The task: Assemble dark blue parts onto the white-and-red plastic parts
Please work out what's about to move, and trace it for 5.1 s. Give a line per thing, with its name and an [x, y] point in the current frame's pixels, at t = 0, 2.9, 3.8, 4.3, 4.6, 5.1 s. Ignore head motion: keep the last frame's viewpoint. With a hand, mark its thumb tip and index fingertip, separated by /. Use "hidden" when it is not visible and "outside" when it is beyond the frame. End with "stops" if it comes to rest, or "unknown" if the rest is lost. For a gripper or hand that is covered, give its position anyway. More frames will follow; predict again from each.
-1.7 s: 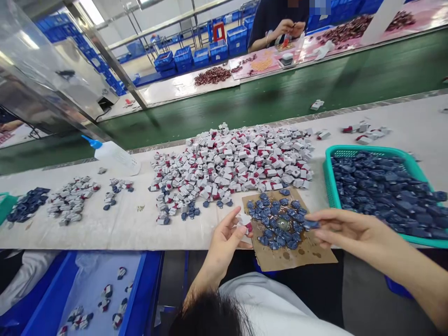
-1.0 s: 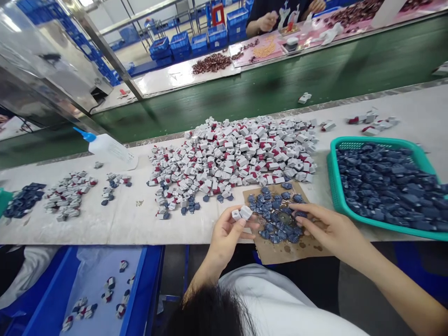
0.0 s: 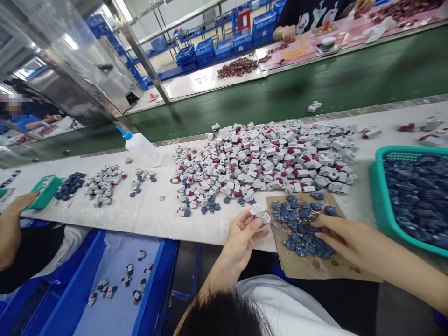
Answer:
white-and-red plastic part: hidden [249, 193] [275, 233] [276, 233] [277, 232] [280, 236]
dark blue plastic part: hidden [403, 210] [314, 227] [306, 224] [313, 227] [293, 235]
left hand: [265, 219]/[260, 209] [255, 196]/[253, 192] [282, 236]/[282, 235] [283, 238]/[276, 229] [283, 238]/[276, 227] [289, 243]/[279, 231]

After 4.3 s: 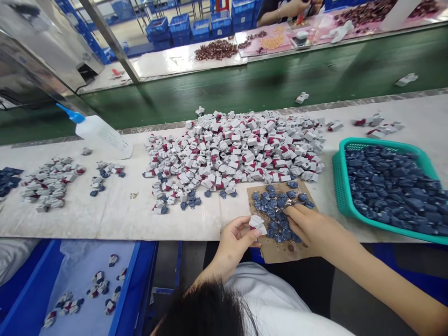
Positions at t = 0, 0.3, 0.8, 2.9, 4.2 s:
dark blue plastic part: [283, 212] [290, 215] [274, 225] hidden hidden
white-and-red plastic part: [200, 110] [200, 110] [200, 110] [177, 145] [257, 217]
left hand: [264, 229]/[257, 220] [265, 229]/[257, 218] [270, 233]/[260, 222] [186, 153]/[183, 154] [264, 224]/[252, 216]
right hand: [295, 219]/[294, 226] [295, 220]/[291, 218] [282, 229]/[277, 228] unknown

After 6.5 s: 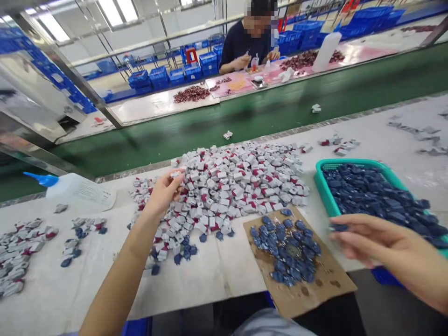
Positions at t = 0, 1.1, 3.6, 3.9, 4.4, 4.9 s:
white-and-red plastic part: [177, 175] [258, 279] hidden hidden hidden hidden
dark blue plastic part: [339, 227] [293, 256] hidden hidden hidden hidden
white-and-red plastic part: [228, 135] [228, 135] [161, 150] [202, 251] [247, 277] [260, 272]
dark blue plastic part: hidden hidden [313, 236] [303, 261] [291, 249] [292, 248]
left hand: [186, 175]/[186, 172] [272, 292]/[258, 269] [171, 156]/[169, 156] [205, 247]/[209, 241] [249, 282]/[248, 269] [266, 290]/[257, 268]
right hand: [342, 235]/[332, 225] [298, 256]/[302, 262] [314, 247]/[300, 234] [303, 263]/[292, 257] [297, 255]/[303, 262] [295, 255]/[302, 261]

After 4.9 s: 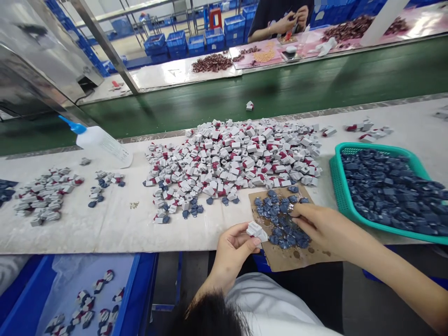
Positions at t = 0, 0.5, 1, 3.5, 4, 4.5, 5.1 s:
white-and-red plastic part: [257, 231] [261, 234] [266, 244] hidden hidden hidden hidden
dark blue plastic part: [291, 215] [273, 230] [276, 242] hidden hidden hidden hidden
white-and-red plastic part: [249, 105] [249, 105] [249, 105] [249, 105] [177, 96] [208, 160] [264, 210]
dark blue plastic part: hidden hidden hidden hidden hidden [327, 203] [298, 215]
left hand: [262, 238]/[256, 225] [270, 241]/[258, 230] [272, 249]/[264, 242] [152, 126]/[148, 112] [186, 111]/[184, 108] [214, 166]/[208, 156] [281, 221]/[276, 197]
right hand: [293, 220]/[298, 226] [280, 232]/[277, 235] [273, 241]/[277, 249] unknown

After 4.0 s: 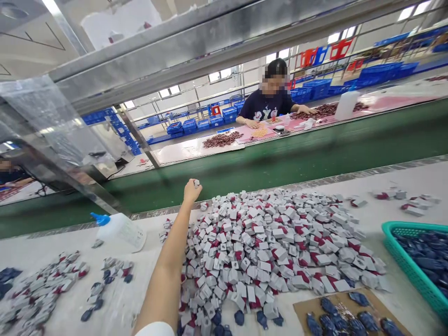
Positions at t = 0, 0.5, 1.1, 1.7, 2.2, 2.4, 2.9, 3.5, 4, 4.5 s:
white-and-red plastic part: [197, 183] [240, 280] outside outside outside outside outside outside outside outside
left hand: [203, 186]/[200, 183] [246, 281]/[235, 259] outside outside outside outside outside outside outside outside

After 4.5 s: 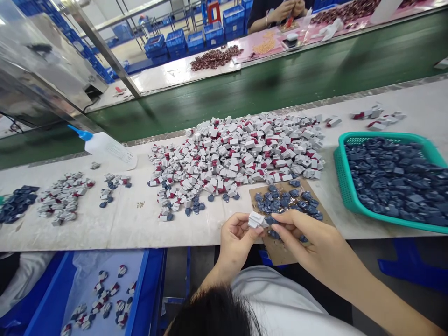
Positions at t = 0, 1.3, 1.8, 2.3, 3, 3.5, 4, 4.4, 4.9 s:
white-and-red plastic part: hidden hidden hidden [220, 200] [254, 220] [254, 221] [256, 221] [260, 218] [265, 225]
dark blue plastic part: hidden hidden hidden [405, 182] [312, 214] [292, 211] [290, 213] [295, 222] [286, 225]

